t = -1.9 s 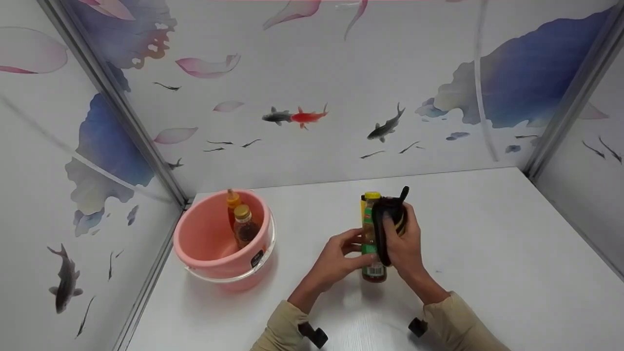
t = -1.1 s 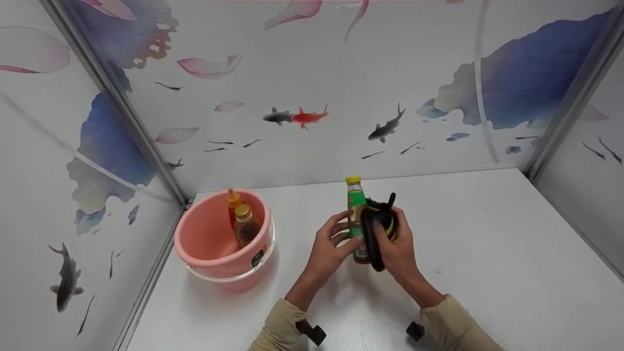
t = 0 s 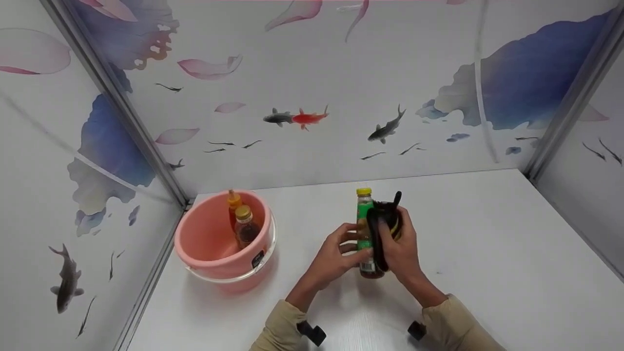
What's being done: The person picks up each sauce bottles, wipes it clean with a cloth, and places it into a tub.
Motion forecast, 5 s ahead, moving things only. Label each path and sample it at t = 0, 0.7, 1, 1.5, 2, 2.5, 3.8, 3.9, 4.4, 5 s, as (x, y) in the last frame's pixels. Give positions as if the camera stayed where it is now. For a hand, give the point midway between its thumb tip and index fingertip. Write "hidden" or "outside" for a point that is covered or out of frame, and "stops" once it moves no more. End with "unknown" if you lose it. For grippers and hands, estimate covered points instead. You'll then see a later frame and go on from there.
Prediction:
green-labeled sauce bottle with yellow cap: (366, 234) (370, 240) (369, 236) (362, 226) (354, 218) (362, 227) (366, 240) (364, 234) (355, 220) (365, 232)
left hand: (373, 238) (379, 243) (376, 239) (368, 230) (359, 224) (367, 230) (377, 242) (373, 237) (361, 224) (372, 233)

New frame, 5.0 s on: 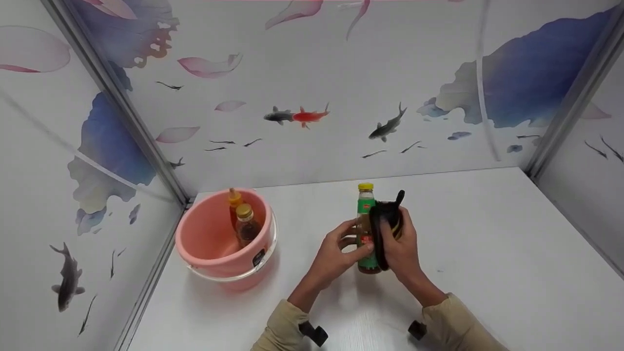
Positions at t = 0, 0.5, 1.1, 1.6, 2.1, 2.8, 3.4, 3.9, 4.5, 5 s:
green-labeled sauce bottle with yellow cap: (366, 230) (372, 239) (363, 223) (361, 222) (368, 234) (365, 227) (344, 210) (330, 203) (252, 203) (218, 213)
black and yellow cloth: (383, 225) (390, 221) (381, 225) (379, 229) (385, 225) (383, 225) (370, 235) (369, 237) (385, 240) (385, 242)
left hand: (373, 231) (381, 239) (367, 226) (364, 224) (376, 238) (372, 229) (352, 213) (336, 207) (261, 207) (227, 213)
right hand: (384, 213) (392, 208) (384, 213) (380, 215) (386, 212) (384, 212) (369, 221) (370, 222) (389, 225) (390, 226)

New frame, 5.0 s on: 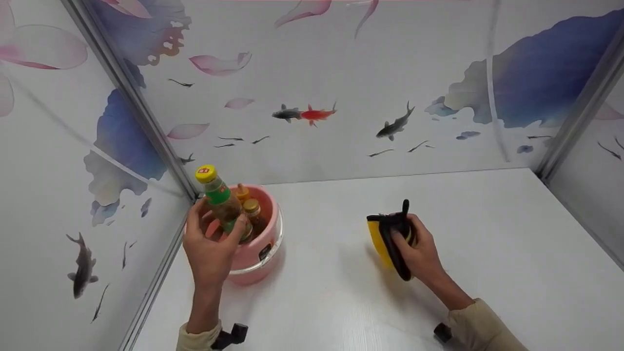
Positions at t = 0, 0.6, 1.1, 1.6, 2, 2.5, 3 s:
green-labeled sauce bottle with yellow cap: (226, 207) (226, 214) (234, 223) (234, 227) (232, 231) (229, 237) (226, 244)
black and yellow cloth: (390, 240) (390, 240) (392, 239) (394, 237) (395, 238) (404, 231) (415, 230)
left hand: (234, 208) (236, 209) (243, 215) (245, 218) (247, 218) (262, 215) (298, 226)
right hand: (395, 224) (396, 224) (398, 223) (400, 222) (402, 222) (409, 216) (415, 216)

